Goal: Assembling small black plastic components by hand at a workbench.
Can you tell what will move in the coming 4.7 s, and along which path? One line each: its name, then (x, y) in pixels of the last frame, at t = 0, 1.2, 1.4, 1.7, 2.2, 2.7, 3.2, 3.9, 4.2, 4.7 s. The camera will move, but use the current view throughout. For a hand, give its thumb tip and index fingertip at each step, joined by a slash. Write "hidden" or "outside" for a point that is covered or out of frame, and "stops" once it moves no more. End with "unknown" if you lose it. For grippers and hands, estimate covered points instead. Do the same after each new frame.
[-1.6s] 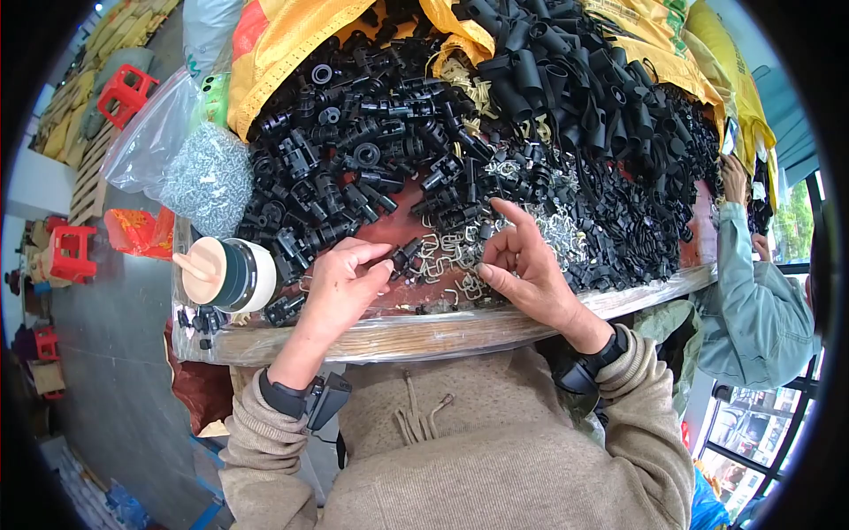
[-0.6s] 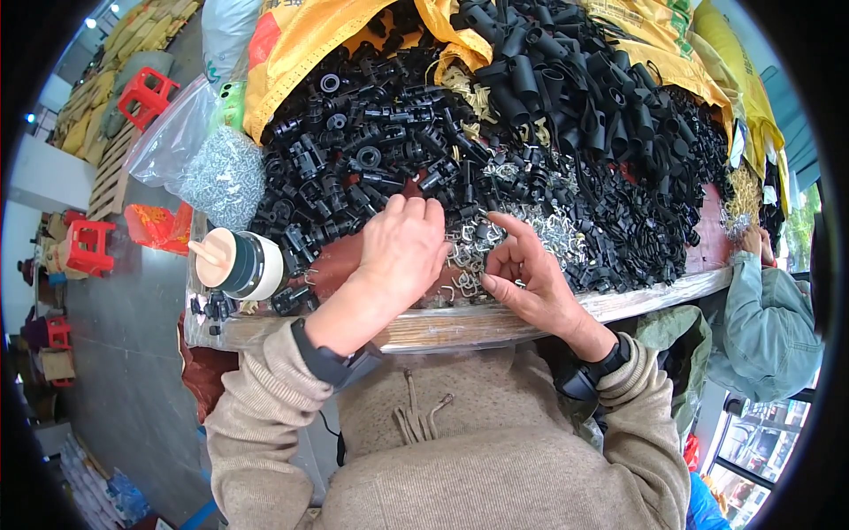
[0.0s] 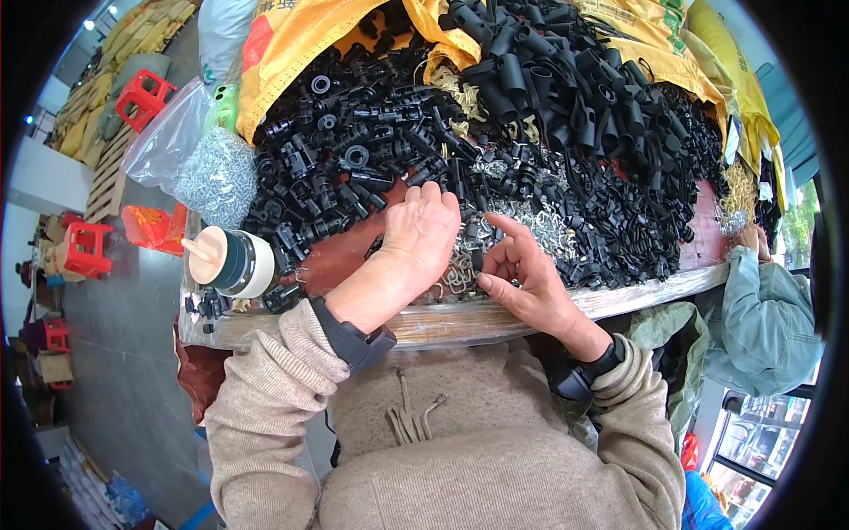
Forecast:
black plastic housing with stem: hidden (454, 270) (449, 276) (449, 283) (443, 277) (423, 267) (434, 275) (456, 296) (459, 293) (454, 288)
left hand: (442, 226)/(438, 211) (433, 270)/(454, 262) (426, 273)/(449, 264) (427, 282)/(452, 272) (425, 279)/(450, 271) (403, 261)/(447, 254) (415, 268)/(454, 265) (439, 297)/(462, 295) (448, 303)/(468, 298) (443, 291)/(458, 290)
right hand: (482, 283)/(490, 218) (477, 316)/(469, 271) (470, 323)/(455, 286) (460, 326)/(445, 290) (461, 314)/(450, 285) (456, 310)/(451, 291) (466, 310)/(458, 299) (465, 317)/(466, 309) (468, 318)/(468, 312) (524, 242)/(529, 229)

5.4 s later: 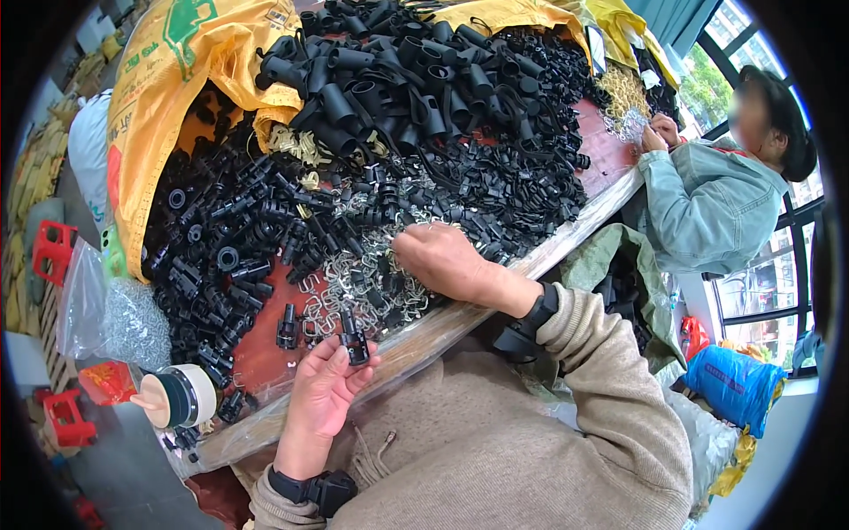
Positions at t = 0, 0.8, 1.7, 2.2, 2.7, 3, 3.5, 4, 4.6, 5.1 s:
black plastic housing with stem: (353, 339) (351, 339) (349, 335) (349, 334) (352, 335) (352, 336) (354, 336) (356, 335) (354, 340) (272, 363)
bent silver wire clip: hidden hidden (385, 269) (382, 278) (365, 330) (360, 340) (362, 345) (366, 347) hidden hidden
left hand: (340, 350)/(351, 338) (338, 347)/(353, 334) (337, 345)/(354, 329) (338, 344)/(355, 328) (339, 344)/(356, 328) (339, 346)/(355, 329) (340, 347)/(357, 331) (349, 349)/(364, 335) (343, 354)/(362, 341) (274, 377)/(288, 362)
right hand: (406, 259)/(404, 251) (396, 255)/(393, 249) (390, 268)/(390, 268) (388, 274)/(395, 279) (375, 324)/(381, 323) (369, 340)/(375, 333) (374, 345)/(377, 338) (381, 345)/(382, 341) (378, 360)/(386, 334) (315, 383)/(299, 377)

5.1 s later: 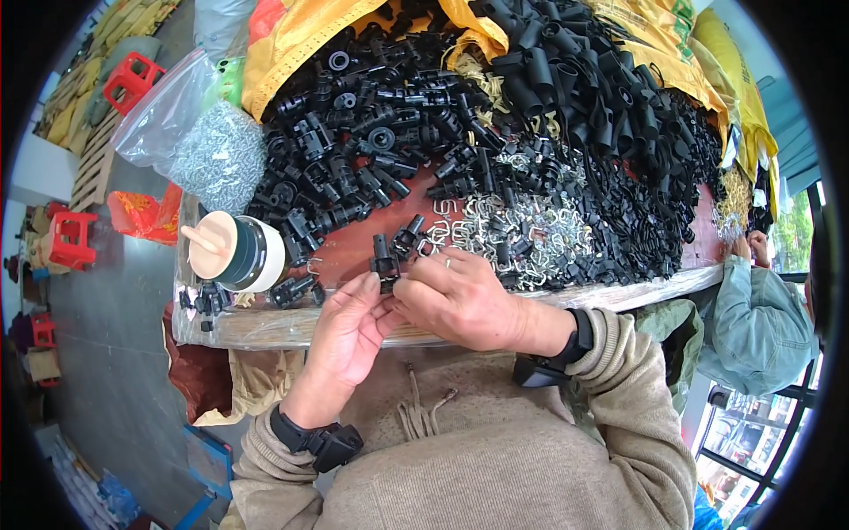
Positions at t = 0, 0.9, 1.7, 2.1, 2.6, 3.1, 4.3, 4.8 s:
black plastic housing with stem: (385, 264) (367, 256) stops
black plastic housing with stem: (292, 289) (292, 289) (292, 289) (292, 289) (292, 289) (295, 285) (304, 294) (301, 308)
left hand: (372, 278)/(394, 271) (361, 327)/(381, 302) (391, 306)/(441, 287) (386, 299)/(444, 288) (316, 324)/(302, 291) (300, 310)/(290, 292) (300, 309)/(291, 283) (303, 320)/(294, 302)
right hand: (412, 305)/(406, 291) (388, 282)/(391, 273) (432, 337)/(422, 322) (427, 342)/(417, 329) (448, 332)/(445, 326) (449, 326)/(444, 322) (460, 326)/(454, 312) (454, 328)/(447, 312)

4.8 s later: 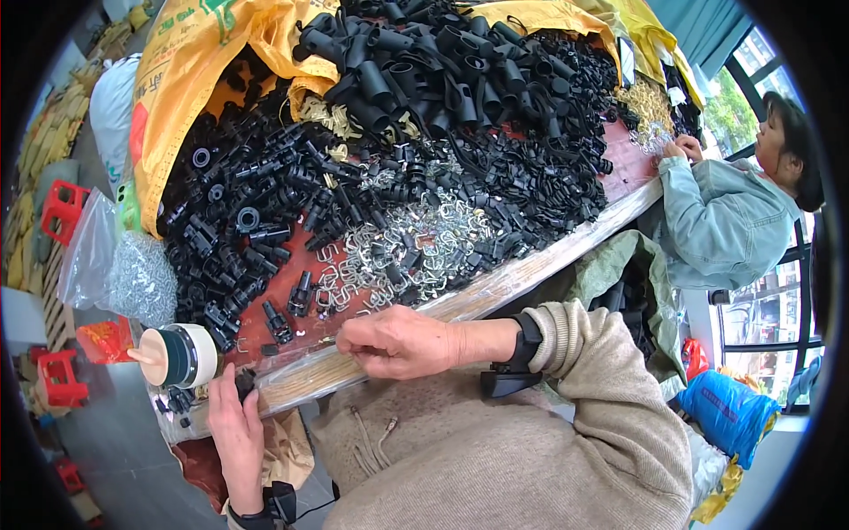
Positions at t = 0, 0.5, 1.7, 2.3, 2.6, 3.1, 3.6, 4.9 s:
black plastic housing with stem: (244, 383) (315, 380) (321, 335) (346, 332) (351, 333) (339, 334) (332, 333) (334, 328)
left hand: (249, 392)/(236, 380) (340, 372)/(329, 359) (332, 336)/(335, 321) (338, 339)/(357, 313) (358, 349)/(368, 318) (337, 345)/(349, 326) (331, 346)/(342, 328) (326, 343)/(345, 320)
right hand: (367, 360)/(353, 348) (349, 353)/(332, 328) (351, 339)/(357, 336) (370, 347)/(371, 339) (378, 351)/(377, 342) (358, 290)/(353, 274) (373, 262)/(372, 257) (374, 338)/(375, 328)

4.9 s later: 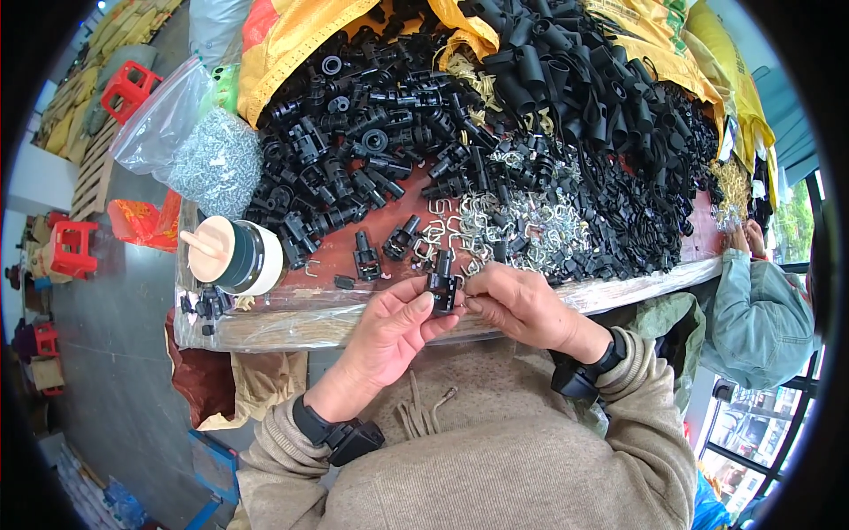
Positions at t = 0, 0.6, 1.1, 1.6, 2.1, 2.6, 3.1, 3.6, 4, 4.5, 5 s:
black plastic housing with stem: (442, 284) (450, 285) (453, 287) (457, 288) (456, 288) (459, 290) (459, 299) (446, 299) (454, 291) stops
right hand: (470, 306)/(474, 297) (475, 292)/(483, 295) (469, 293)/(474, 298) (471, 286)/(472, 294) (467, 297)/(476, 295) (466, 315)/(478, 311) (509, 223)/(512, 212) (541, 127)/(548, 123) (530, 194)/(533, 200) (479, 293)/(479, 296) (469, 296)/(477, 294)

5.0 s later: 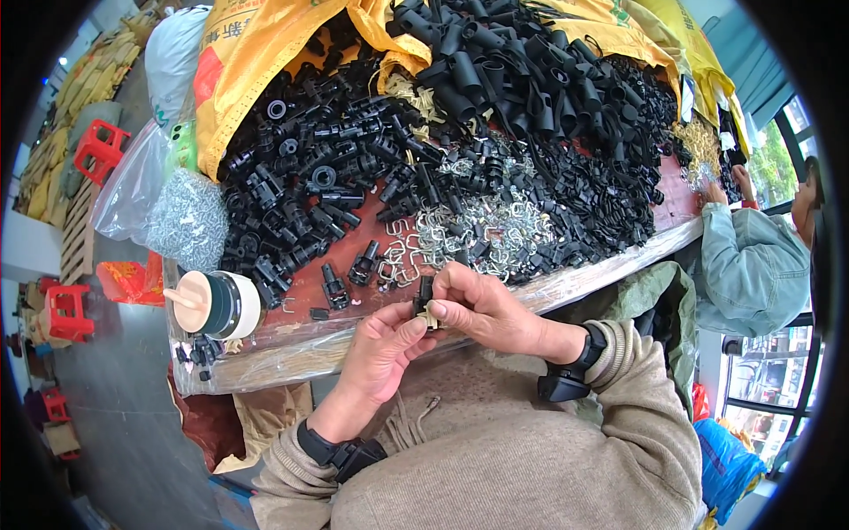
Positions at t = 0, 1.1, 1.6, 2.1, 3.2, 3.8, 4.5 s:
black handle sleeve with strap: hidden hidden hidden hidden hidden (466, 69) (609, 143)
right hand: (434, 309)/(443, 305) (434, 289)/(445, 303) (496, 286)/(500, 283) (556, 247)/(553, 235) (442, 322)/(436, 299) (457, 116)/(464, 91) (626, 126)/(585, 117)

